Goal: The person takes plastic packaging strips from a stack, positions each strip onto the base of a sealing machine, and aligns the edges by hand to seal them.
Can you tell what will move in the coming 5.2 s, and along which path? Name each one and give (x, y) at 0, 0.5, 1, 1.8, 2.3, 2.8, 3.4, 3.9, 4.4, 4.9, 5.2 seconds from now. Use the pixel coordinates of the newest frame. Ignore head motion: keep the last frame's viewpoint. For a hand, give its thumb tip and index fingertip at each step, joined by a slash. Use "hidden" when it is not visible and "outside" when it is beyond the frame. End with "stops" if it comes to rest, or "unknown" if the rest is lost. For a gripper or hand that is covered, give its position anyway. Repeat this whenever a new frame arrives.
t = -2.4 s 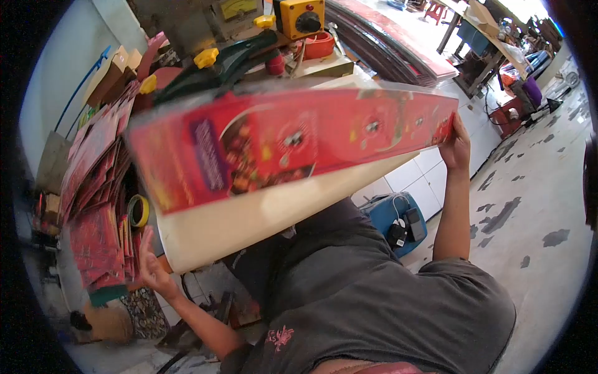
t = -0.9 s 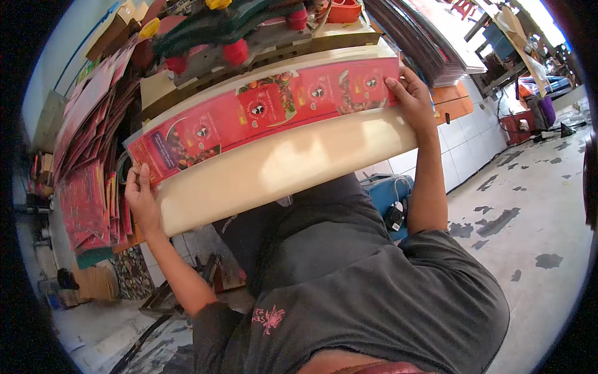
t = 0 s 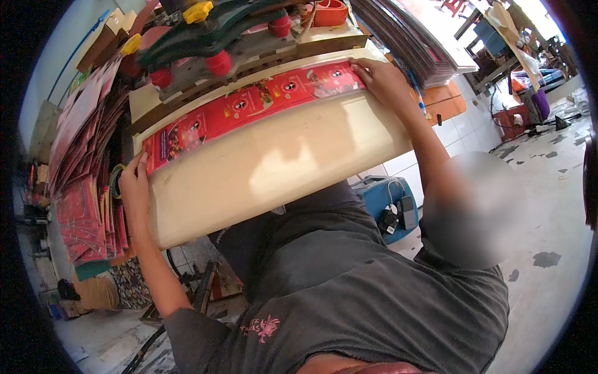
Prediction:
red printed plastic packaging strip: (252, 104) (251, 100) (235, 106) (234, 108) (236, 105) (236, 106) (251, 101) (254, 101) (245, 104) (238, 107) (238, 108)
left hand: (145, 156)/(142, 151) (143, 153)/(142, 150) (144, 153)/(144, 148) (143, 156)/(145, 150) (143, 155)/(144, 150) (143, 155)/(144, 151) (144, 151)/(143, 149) (145, 151)/(143, 149) (145, 157)/(143, 155) (155, 176)/(148, 168) (153, 180)/(149, 171)
right hand: (356, 67)/(353, 62) (355, 63)/(354, 59) (354, 63)/(356, 59) (355, 61)/(357, 57) (356, 62)/(359, 59) (357, 61)/(357, 56) (358, 62)/(357, 58) (357, 62)/(357, 59) (360, 63)/(359, 59) (368, 76)/(363, 69) (367, 77)/(362, 70)

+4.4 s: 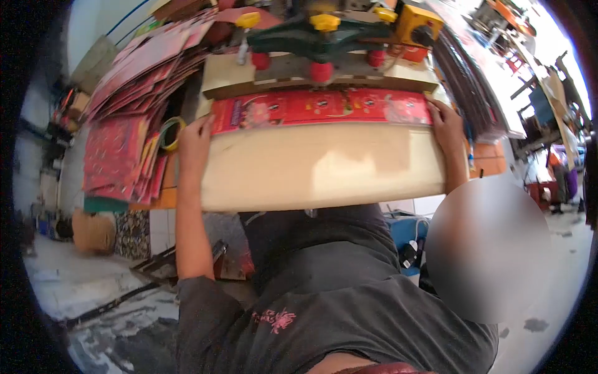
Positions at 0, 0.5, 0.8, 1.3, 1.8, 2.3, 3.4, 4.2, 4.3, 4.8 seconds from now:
left hand: (211, 119)/(207, 117) (216, 140)/(210, 130) (213, 143)/(210, 134) (213, 144)/(210, 137) (214, 143)/(210, 135) (213, 143)/(210, 135) (212, 143)/(209, 134) (218, 118)/(213, 111) stops
right hand: (431, 104)/(430, 100) (435, 118)/(432, 111) (434, 119)/(431, 111) (434, 118)/(431, 111) (434, 118)/(431, 112) (434, 119)/(431, 113) (434, 119)/(432, 112) (426, 104)/(425, 98) stops

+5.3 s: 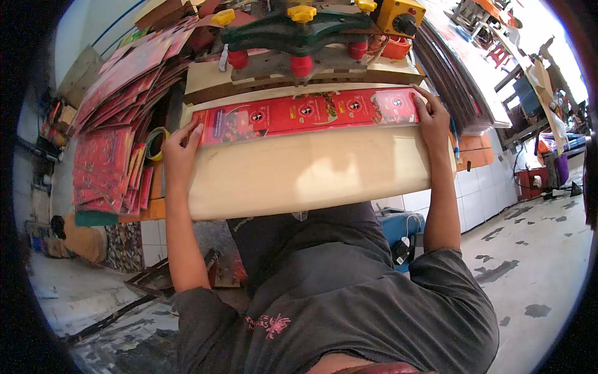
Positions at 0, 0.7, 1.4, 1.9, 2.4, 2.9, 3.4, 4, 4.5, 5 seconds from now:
red printed plastic packaging strip: (309, 111) (303, 116) (304, 112) (315, 115) (300, 122) (316, 122) (316, 124) (310, 117) (316, 121) (318, 122)
left hand: (200, 125)/(192, 119) (182, 125)/(184, 135) (176, 124)/(178, 126) (191, 123)/(189, 119) (206, 126)/(197, 135) (206, 127)/(200, 134) (207, 127)/(198, 138) (204, 127)/(196, 137) (205, 129)/(198, 131) (208, 132)/(209, 127)
right hand: (415, 98)/(416, 88) (417, 99)/(436, 77) (430, 94)/(430, 87) (444, 93)/(443, 90) (380, 80)/(383, 67) (195, 115)/(194, 104) (189, 110)/(191, 105) (189, 108)/(194, 98) (188, 119)/(195, 110) (191, 118)/(195, 113)

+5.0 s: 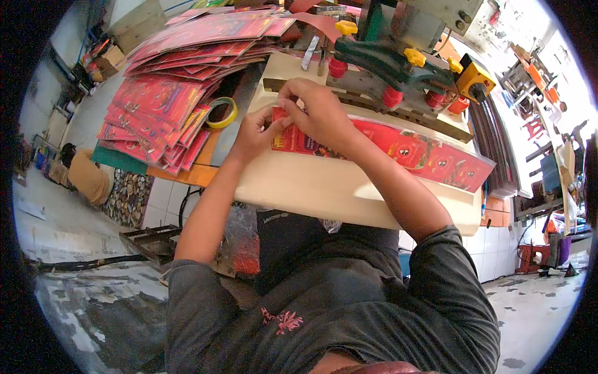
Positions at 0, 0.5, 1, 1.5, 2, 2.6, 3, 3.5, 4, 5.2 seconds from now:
red printed plastic packaging strip: (394, 148) (396, 154) (455, 173) (462, 182) (404, 190) (369, 183) (365, 179) (370, 175) (377, 179) (348, 175)
thin clear plastic edge trim: hidden hidden hidden hidden hidden (498, 188) hidden hidden hidden (532, 221)
left hand: (289, 120)/(288, 116) (289, 124)/(292, 123) (289, 123)/(291, 128) (313, 152)/(314, 115) (308, 176)/(309, 167) (232, 156)/(233, 157) (225, 155)/(228, 152) (225, 159)/(226, 153) (225, 159)/(224, 154) (212, 142)/(216, 135)
right hand: (284, 101)/(288, 97) (317, 86)/(311, 91) (506, 151)/(499, 152) (439, 122)/(435, 121) (456, 152)/(445, 155) (533, 190)/(529, 191) (453, 186)/(463, 169) (427, 179)/(436, 171) (484, 186)/(485, 183) (551, 232)/(545, 235)

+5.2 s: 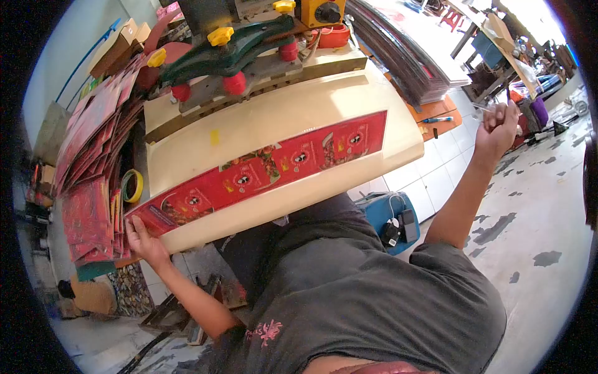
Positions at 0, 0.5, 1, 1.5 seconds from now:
red printed plastic packaging strip: (260, 171) (259, 166) (259, 163) (269, 181)
thin clear plastic edge trim: (482, 108) (287, 207) hidden hidden
left hand: (134, 218)/(135, 210) (137, 210)/(138, 205) (135, 214)/(136, 208) (130, 249)/(127, 236)
right hand: (513, 108)/(507, 115) (289, 246)/(282, 249) (295, 238)/(281, 230) (296, 215)/(275, 214)

